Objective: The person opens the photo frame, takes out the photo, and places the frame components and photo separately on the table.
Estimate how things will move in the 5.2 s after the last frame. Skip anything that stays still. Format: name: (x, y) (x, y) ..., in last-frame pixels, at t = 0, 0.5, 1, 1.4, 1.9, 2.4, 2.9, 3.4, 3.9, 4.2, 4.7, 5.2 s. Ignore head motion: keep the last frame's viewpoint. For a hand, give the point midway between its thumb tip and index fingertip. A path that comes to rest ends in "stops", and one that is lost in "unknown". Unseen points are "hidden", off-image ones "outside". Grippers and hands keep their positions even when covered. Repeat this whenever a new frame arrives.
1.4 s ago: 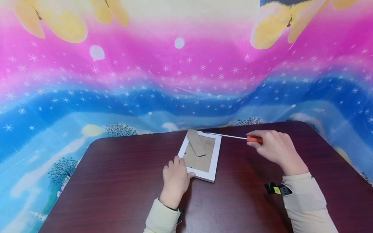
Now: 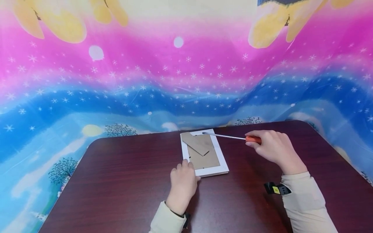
orange-handled screwdriver: (244, 138) (238, 142) (233, 149) (230, 152) (229, 152) (226, 150) (217, 143) (207, 139) (197, 130) (191, 125) (199, 130) (214, 142)
left hand: (197, 173) (192, 167) stops
right hand: (249, 140) (243, 144) (238, 150) (236, 153) (234, 153) (233, 149) (230, 142) (220, 138) unknown

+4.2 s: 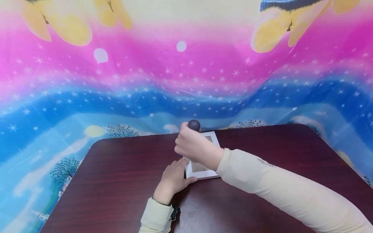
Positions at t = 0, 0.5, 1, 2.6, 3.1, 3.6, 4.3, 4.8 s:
orange-handled screwdriver: (193, 127) (201, 132) (215, 144) (239, 142) (262, 137) (271, 142) (275, 147) (275, 150)
right hand: (191, 145) (201, 143) (226, 143) (245, 144) (268, 140) (276, 144) (279, 150) (279, 152)

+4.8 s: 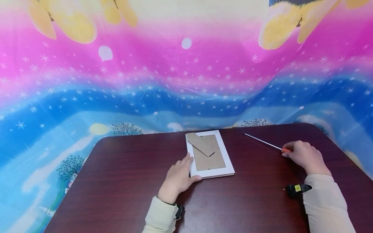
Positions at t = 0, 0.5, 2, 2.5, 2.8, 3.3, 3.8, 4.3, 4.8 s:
right hand: (285, 152) (285, 152) (266, 146) (254, 148) (247, 151) (236, 161) (231, 167) (230, 167) (230, 163)

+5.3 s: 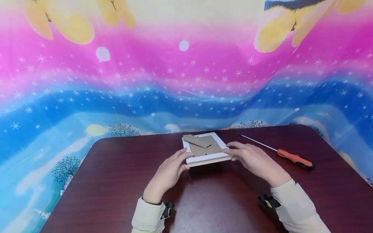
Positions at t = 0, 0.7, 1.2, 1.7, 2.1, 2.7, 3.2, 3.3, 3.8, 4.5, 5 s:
white photo frame: (206, 148) (212, 152) (217, 153) (212, 157) (211, 156) (211, 155) (211, 154) (211, 154) (211, 155) (212, 157) (210, 161)
flower photo with cardboard backing: (205, 146) (207, 146) (209, 152) (211, 159) (209, 158) (209, 156) (209, 156) (209, 156) (209, 156) (212, 157) (209, 160)
left hand: (194, 162) (197, 156) (199, 156) (195, 153) (191, 149) (192, 150) (196, 154) (196, 154) (197, 152) (200, 152) (196, 157)
right hand: (229, 156) (234, 150) (238, 148) (237, 146) (235, 147) (226, 154) (227, 151) (227, 151) (227, 146) (226, 137) (220, 148)

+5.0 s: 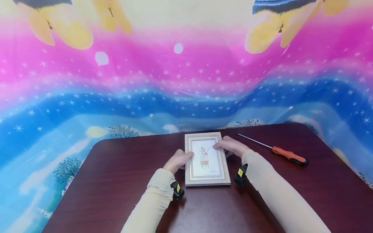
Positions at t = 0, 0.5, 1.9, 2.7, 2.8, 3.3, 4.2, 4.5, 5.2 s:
white photo frame: (206, 159) (206, 160) (205, 159) (205, 159) (206, 159) (205, 159) (198, 158) (195, 159) (179, 160)
left hand: (193, 156) (192, 157) (188, 157) (193, 159) (193, 160) (192, 160) (180, 154) (179, 155) (163, 157)
right hand: (216, 147) (215, 149) (217, 147) (219, 151) (219, 152) (219, 152) (215, 150) (214, 152) (196, 153)

